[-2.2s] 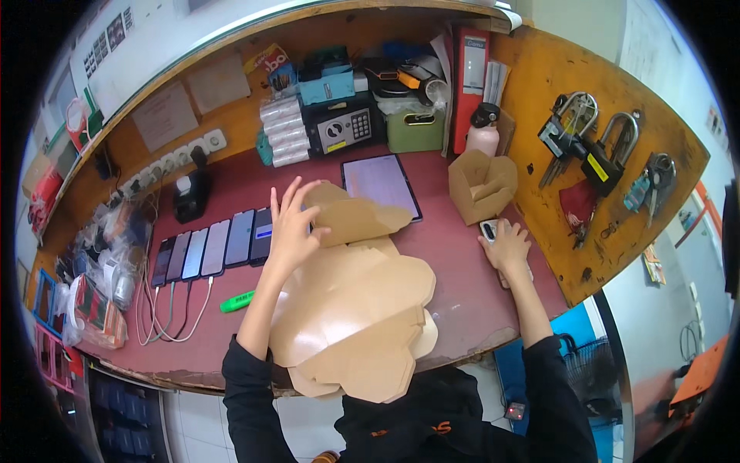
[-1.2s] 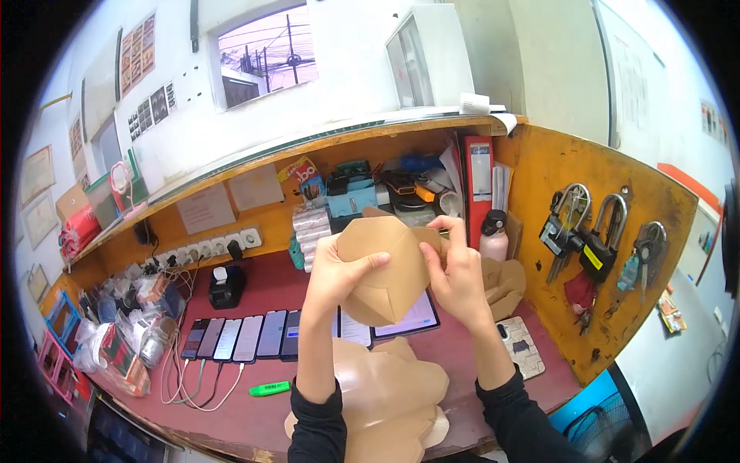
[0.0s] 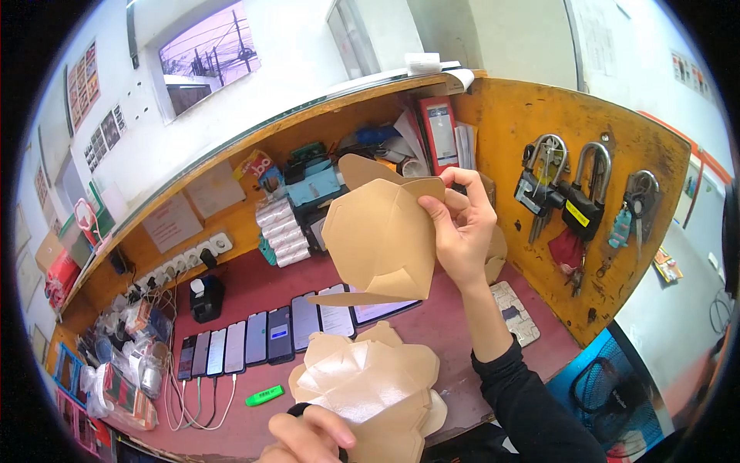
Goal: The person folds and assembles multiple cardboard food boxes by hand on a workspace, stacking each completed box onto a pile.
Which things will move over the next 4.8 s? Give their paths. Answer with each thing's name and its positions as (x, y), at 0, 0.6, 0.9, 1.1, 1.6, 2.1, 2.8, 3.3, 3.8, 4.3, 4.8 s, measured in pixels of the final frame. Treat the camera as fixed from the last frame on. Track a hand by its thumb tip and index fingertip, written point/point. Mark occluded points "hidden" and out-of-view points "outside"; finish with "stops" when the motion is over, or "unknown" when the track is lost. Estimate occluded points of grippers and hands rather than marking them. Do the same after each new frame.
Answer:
brown cardboard food box: (379, 237) (376, 239) (382, 238) (382, 239) (360, 271) (360, 282) (367, 262) (341, 240) (366, 236) (363, 263) (350, 258)
left hand: outside outside outside outside (355, 288)/(351, 239) (353, 284)/(354, 246) (363, 267)/(360, 227) (333, 275)/(329, 217) (316, 232)/(317, 212) (355, 244)/(357, 218) (366, 252)/(348, 217)
right hand: (424, 196)/(438, 181) (421, 197)/(434, 182) (424, 197)/(439, 181) (425, 197)/(440, 180) (408, 222)/(412, 219) (400, 264)/(384, 265) (388, 234)/(378, 231) (366, 269)/(355, 212) (400, 226)/(392, 228) (425, 261)/(423, 262) (392, 249)/(408, 247)

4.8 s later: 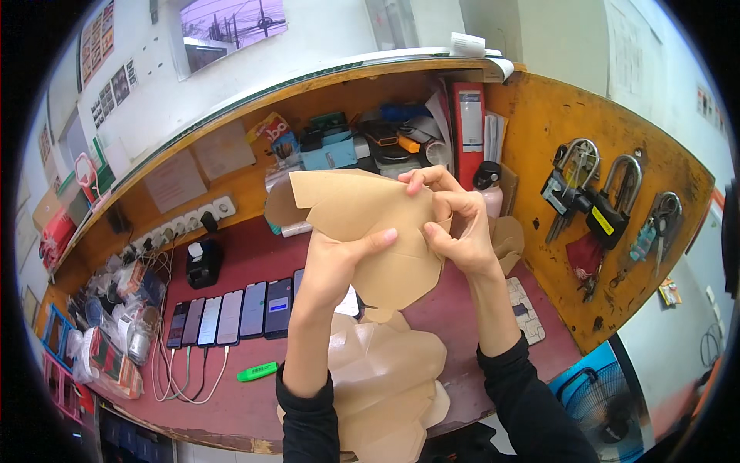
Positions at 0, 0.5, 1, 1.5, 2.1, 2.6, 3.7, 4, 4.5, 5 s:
brown cardboard food box: (376, 234) (361, 235) (388, 278) (381, 248) (368, 274) (381, 231) (373, 239) (371, 244) (364, 233) (505, 170)
left hand: (395, 230)/(377, 190) (391, 238)/(387, 208) (388, 267)/(387, 232) (375, 236)/(373, 218) (351, 231)/(348, 217) (341, 238)/(347, 208) (374, 261)/(371, 212) (375, 260)/(371, 206) (372, 276)/(396, 224) (477, 247)/(455, 212)
right hand: (423, 230)/(439, 230) (422, 225)/(400, 167) (394, 247)/(380, 213) (392, 233)/(383, 199) (380, 242)/(393, 237) (445, 204)/(446, 189) (439, 225)/(409, 210) (408, 208)/(379, 195) (409, 249)/(405, 192) (516, 207)/(521, 162)

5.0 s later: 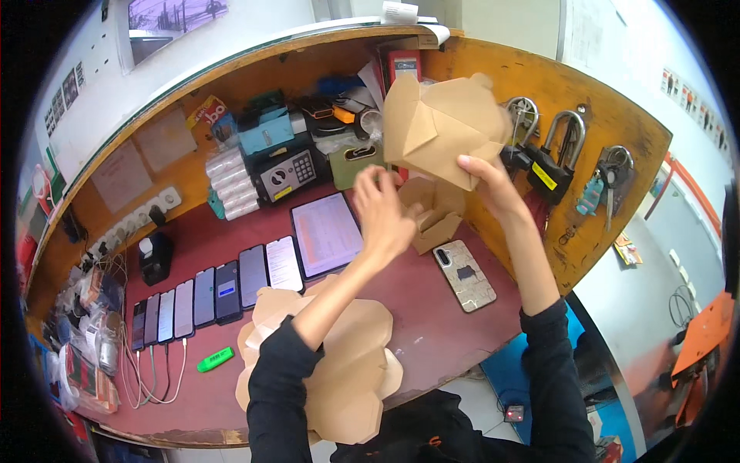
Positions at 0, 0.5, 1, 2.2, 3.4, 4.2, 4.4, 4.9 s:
brown cardboard food box: (444, 130) (423, 183) (414, 220) (426, 229) (418, 230) (404, 233) (406, 228) (391, 233)
brown cardboard food box: (341, 357) (341, 357) (341, 357) (341, 357) (341, 357) (341, 357) (341, 357) (313, 360)
stack of folded cardboard boxes: (435, 215) (421, 240) (412, 261) (422, 270) (419, 270) (408, 266) (410, 262) (401, 265)
left hand: (419, 209)/(394, 176) (402, 249)/(405, 240) (387, 238)/(391, 218) (403, 257)/(388, 230) (393, 276)/(394, 263) (384, 241)/(375, 217) (387, 283)/(364, 237) (382, 425)/(356, 385)
right hand: (455, 164)/(463, 123) (430, 200)/(448, 165) (422, 251)/(435, 187) (443, 232)/(458, 202) (435, 247)/(452, 214) (448, 232)/(439, 220) (452, 229)/(445, 213) (387, 376)/(367, 360)

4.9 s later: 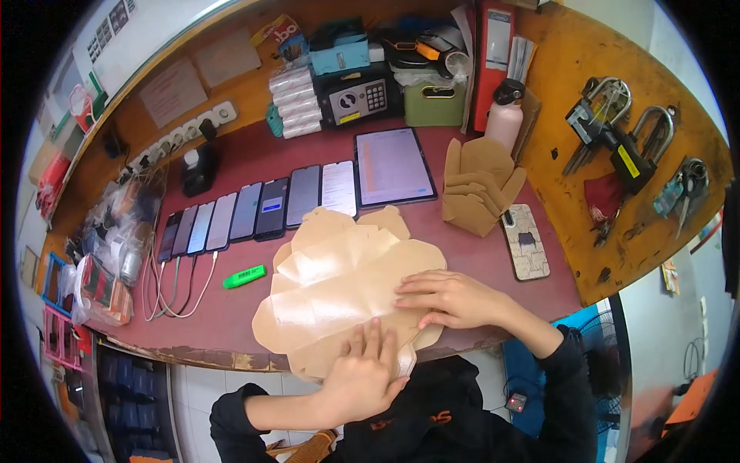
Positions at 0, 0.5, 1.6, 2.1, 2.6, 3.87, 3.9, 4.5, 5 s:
brown cardboard food box: (347, 295) (341, 298) (324, 182) (348, 211) (336, 182) (346, 179) (336, 179) (329, 166) (318, 169)
left hand: (402, 380)/(386, 331) (335, 385)/(349, 343) (247, 159)/(300, 135) (315, 163)/(331, 146) (335, 173)/(321, 144) (235, 150)/(290, 162) (233, 145)/(293, 155) (297, 156)/(314, 133) (313, 170)/(312, 139)
right hand: (422, 327)/(404, 306) (409, 325)/(408, 314) (371, 125)/(354, 99) (394, 149)/(368, 145) (359, 129)/(343, 124) (402, 139)/(388, 138) (397, 142)/(386, 144) (377, 153)/(380, 157) (358, 147)/(388, 153)

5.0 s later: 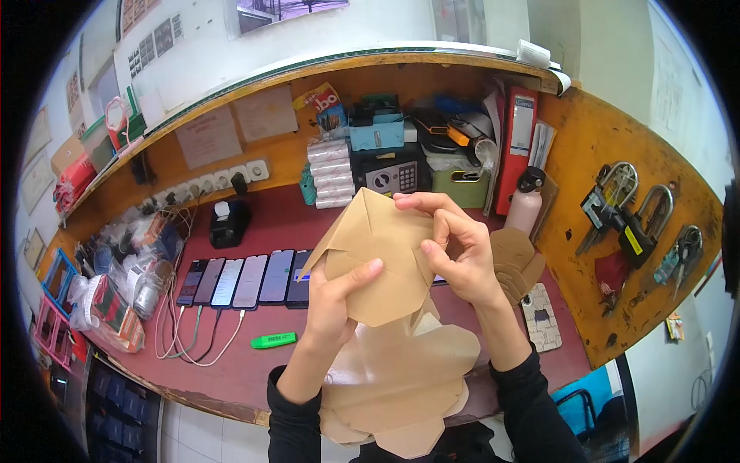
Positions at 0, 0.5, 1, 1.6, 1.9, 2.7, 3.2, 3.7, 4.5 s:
brown cardboard food box: (373, 257) (365, 255) (430, 293) (374, 258) (367, 262) (363, 266) (364, 255) (388, 282) (371, 305)
left hand: (377, 262)/(369, 228) (376, 273)/(384, 249) (424, 331)/(455, 273) (381, 260)/(372, 226) (388, 267)/(372, 230) (360, 269)/(362, 237) (369, 276)/(373, 239) (400, 299)/(403, 263) (361, 275)/(361, 256)
right hand: (420, 247)/(443, 253) (404, 257)/(403, 187) (460, 239)/(429, 221) (440, 262)/(438, 263) (422, 273)/(447, 269) (418, 265)/(429, 255) (427, 271)/(436, 245) (397, 302)/(380, 231) (378, 278)/(370, 239)

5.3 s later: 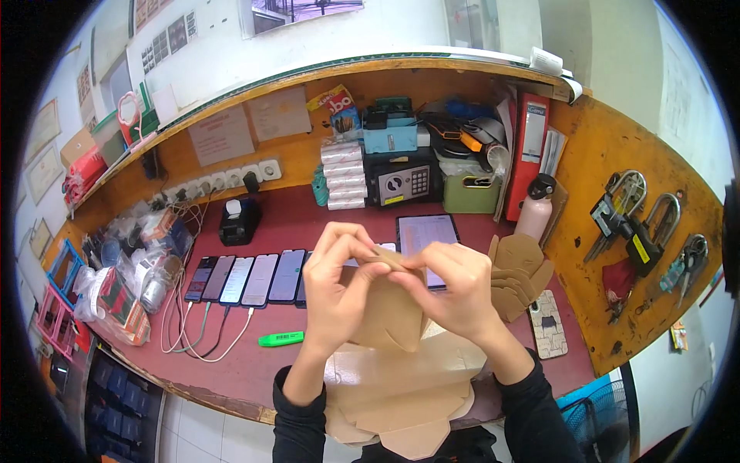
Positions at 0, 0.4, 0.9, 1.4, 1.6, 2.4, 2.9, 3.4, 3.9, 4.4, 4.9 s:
brown cardboard food box: (387, 303) (385, 324) (379, 322) (382, 316) (397, 315) (395, 293) (378, 286) (411, 288) (405, 287) (405, 282) (414, 320)
left hand: (381, 257)/(372, 257) (368, 270)/(352, 284) (369, 264)/(363, 269) (387, 264)/(360, 261) (385, 271)/(383, 252) (350, 285)/(364, 257) (373, 310)/(377, 264) (412, 301)/(413, 258) (409, 307)/(409, 262) (409, 307)/(405, 257) (407, 345)/(424, 303)
right hand: (400, 274)/(414, 264) (391, 323)/(372, 260) (386, 305)/(387, 283) (398, 282)/(392, 268) (403, 277)/(403, 273) (441, 243)/(438, 228) (443, 250)/(433, 231) (464, 266)/(441, 265) (470, 260)/(437, 250) (433, 241)/(410, 247) (439, 314)/(424, 286)

